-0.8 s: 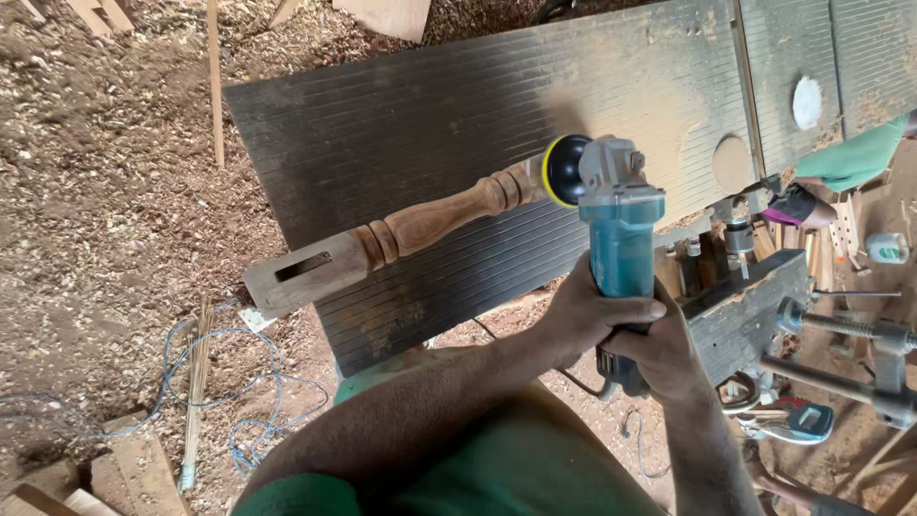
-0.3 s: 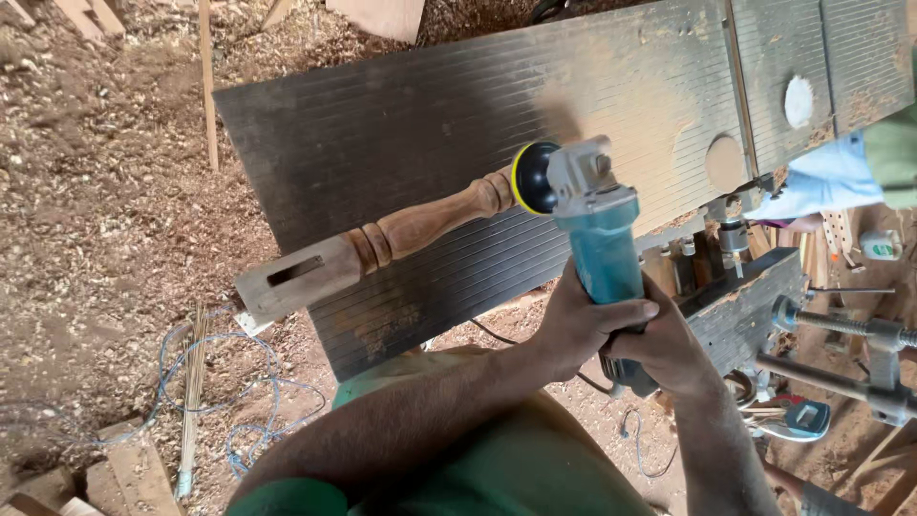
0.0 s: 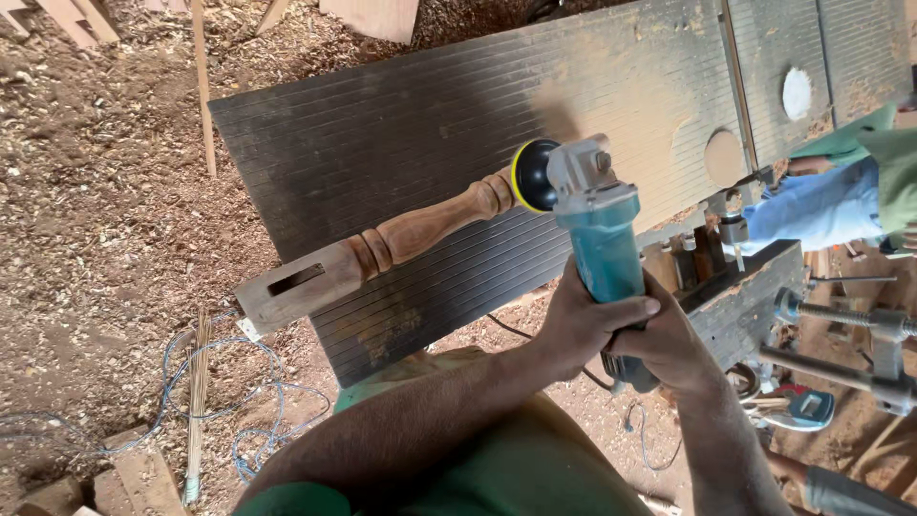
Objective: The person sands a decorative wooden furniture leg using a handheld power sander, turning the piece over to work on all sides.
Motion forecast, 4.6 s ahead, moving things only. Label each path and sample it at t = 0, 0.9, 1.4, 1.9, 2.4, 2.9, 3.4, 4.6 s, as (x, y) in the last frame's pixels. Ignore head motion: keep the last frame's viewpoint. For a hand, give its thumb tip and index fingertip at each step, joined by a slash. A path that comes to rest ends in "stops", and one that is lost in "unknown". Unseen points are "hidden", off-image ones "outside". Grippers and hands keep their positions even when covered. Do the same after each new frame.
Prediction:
teal power sander with yellow-rimmed disc: (602, 241) (598, 235) (605, 227) (563, 260) (641, 263) (611, 253) (581, 229) (599, 231)
turned wooden furniture leg: (427, 225) (427, 225) (427, 225) (427, 225) (419, 212) (413, 213) stops
left hand: (653, 293)/(624, 248) (653, 286)/(617, 252) (645, 286)/(612, 255) (549, 322)/(536, 305) (371, 289)/(351, 234) (356, 277)/(355, 200) (350, 277)/(355, 205) (348, 273)/(355, 207)
right hand: (606, 331)/(599, 281) (599, 326)/(595, 278) (592, 322)/(589, 273) (583, 353)/(570, 294) (627, 358)/(614, 301) (594, 345)/(596, 292) (569, 324)/(574, 278) (585, 309)/(590, 270)

